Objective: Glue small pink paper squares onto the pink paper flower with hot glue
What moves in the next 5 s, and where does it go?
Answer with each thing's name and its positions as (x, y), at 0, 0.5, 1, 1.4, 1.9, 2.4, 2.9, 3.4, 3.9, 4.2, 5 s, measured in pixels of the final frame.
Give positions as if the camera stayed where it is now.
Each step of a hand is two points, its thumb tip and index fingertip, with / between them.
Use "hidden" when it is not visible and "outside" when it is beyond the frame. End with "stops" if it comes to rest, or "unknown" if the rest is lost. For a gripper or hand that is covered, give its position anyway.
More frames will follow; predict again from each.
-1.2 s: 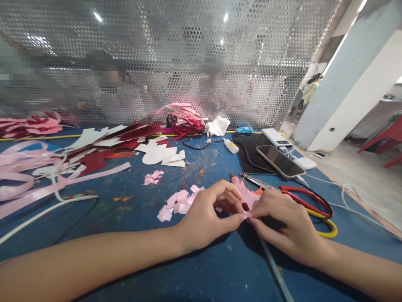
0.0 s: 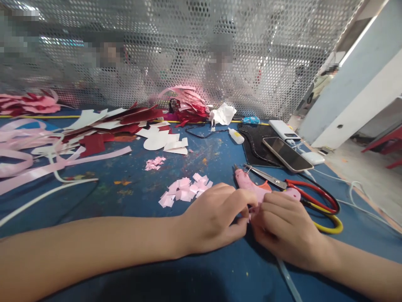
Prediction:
small pink paper square: (250, 214) (246, 205) (248, 206) (248, 215) (252, 204) (241, 183) (157, 168) hidden hidden hidden hidden
left hand: (243, 215)/(253, 212) (245, 204)/(236, 184) (243, 208)/(238, 189) (242, 217)/(242, 202) (249, 216)/(244, 199) (254, 267)/(244, 263) (246, 269)/(240, 277) unknown
right hand: (253, 219)/(262, 234) (253, 205)/(271, 217) (257, 209)/(271, 215) (257, 215)/(275, 226) (261, 207)/(275, 210) (242, 195)/(245, 188) (164, 169)/(161, 167) (183, 171)/(169, 170) (180, 195)/(179, 201) (194, 192)/(179, 200) (190, 197)/(189, 204)

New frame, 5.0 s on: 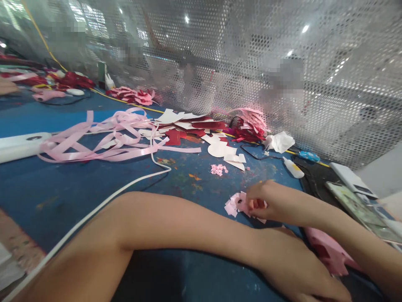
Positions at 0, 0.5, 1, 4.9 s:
right hand: (255, 209)/(252, 214) (246, 189)/(236, 190) (245, 177)/(232, 172) (274, 194)/(269, 191)

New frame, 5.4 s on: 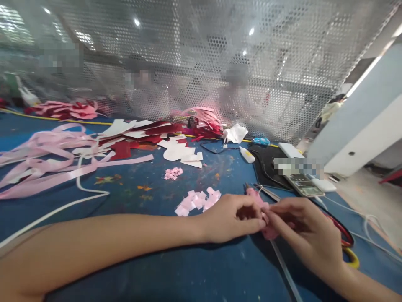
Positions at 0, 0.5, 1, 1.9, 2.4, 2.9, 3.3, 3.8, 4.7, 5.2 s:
pink hot glue gun: (264, 213) (264, 213) (264, 213) (264, 213) (296, 221) (298, 234) (299, 247) (286, 234) (269, 227) (269, 227)
small pink paper square: (264, 215) (264, 211) (262, 214) (255, 206) (252, 198) (252, 196) (252, 197) (253, 196) (255, 202) (256, 206)
left hand: (267, 226)/(259, 227) (265, 211)/(266, 211) (264, 214)/(265, 211) (258, 206)/(256, 209) (253, 197)/(251, 199) (252, 197)/(251, 197) (250, 197)/(251, 198) (251, 195)/(251, 197) (256, 203)/(253, 202) (260, 205)/(256, 204)
right hand: (269, 218)/(274, 212) (265, 220)/(268, 216) (265, 220)/(268, 212) (288, 226)/(270, 204) (293, 221)/(290, 206) unknown

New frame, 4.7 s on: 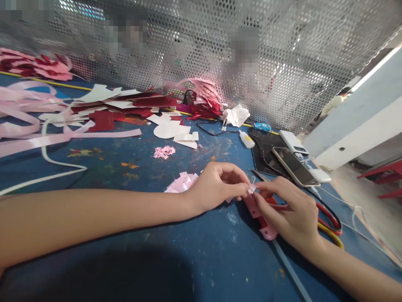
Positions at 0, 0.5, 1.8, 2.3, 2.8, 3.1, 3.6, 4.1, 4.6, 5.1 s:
small pink paper square: (252, 189) (253, 192) (257, 189) (255, 191) (253, 198) (252, 201) (252, 201) (251, 189) (254, 193) (263, 188)
left hand: (253, 190)/(250, 189) (258, 192)/(253, 191) (256, 194)/(249, 176) (255, 194)/(248, 177) (248, 200)/(246, 188) (247, 204)/(246, 195) (248, 204)/(241, 194) (251, 192)/(241, 181) (251, 195)/(252, 191) (258, 259)/(246, 267)
right hand: (258, 193)/(255, 191) (259, 194)/(256, 196) (263, 192)/(260, 196) (260, 194)/(259, 201) (255, 200)/(257, 205) (254, 203)/(256, 207) (254, 203)/(258, 207) (256, 202)/(258, 191) (261, 199)/(264, 195) (267, 194)/(268, 193)

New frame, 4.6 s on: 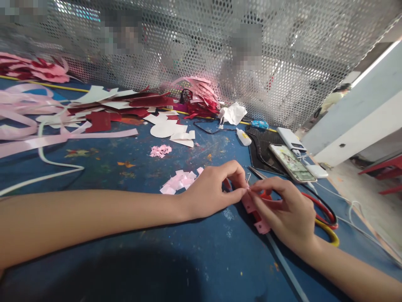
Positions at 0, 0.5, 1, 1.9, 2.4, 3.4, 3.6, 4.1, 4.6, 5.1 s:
small pink paper square: (247, 190) (257, 184) (187, 158) (159, 149) (158, 145) hidden hidden hidden hidden hidden
small pink paper square: hidden hidden hidden hidden hidden (184, 174) (187, 178) (241, 177) (252, 172) (249, 178)
left hand: (244, 191)/(246, 187) (250, 253)/(238, 261) (241, 283)/(221, 288) (264, 247)/(249, 232) (265, 270)/(263, 271) (256, 273)/(241, 276) (252, 268)/(239, 276) (247, 204)/(252, 206) (238, 171)/(236, 168) (233, 171)/(240, 165)
right hand: (255, 195)/(257, 191) (261, 190)/(262, 189) (190, 160)/(191, 156) (161, 150)/(162, 149) (162, 146)/(163, 147) (182, 177)/(191, 177) (190, 182)/(195, 182) (244, 176)/(247, 179) (258, 175)/(258, 179) (249, 180)/(255, 182)

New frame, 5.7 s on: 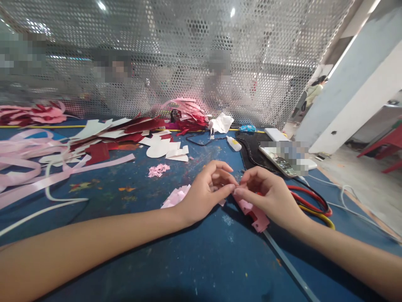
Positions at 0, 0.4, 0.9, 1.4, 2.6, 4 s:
pink hot glue gun: (253, 211) (253, 211) (253, 211) (268, 211) (255, 192) (249, 202)
small pink paper square: (236, 189) (236, 187) (227, 177) (225, 173) (230, 177) (239, 190)
left hand: (237, 186)/(230, 174) (237, 189)/(230, 173) (227, 176)/(215, 164) (226, 173)/(211, 162) (229, 177)/(212, 167) (239, 189)/(222, 177)
right hand: (236, 190)/(242, 187) (236, 189)/(240, 193) (273, 218)/(250, 204) (270, 205)/(262, 201) (260, 198)/(256, 191) (245, 191)/(242, 191)

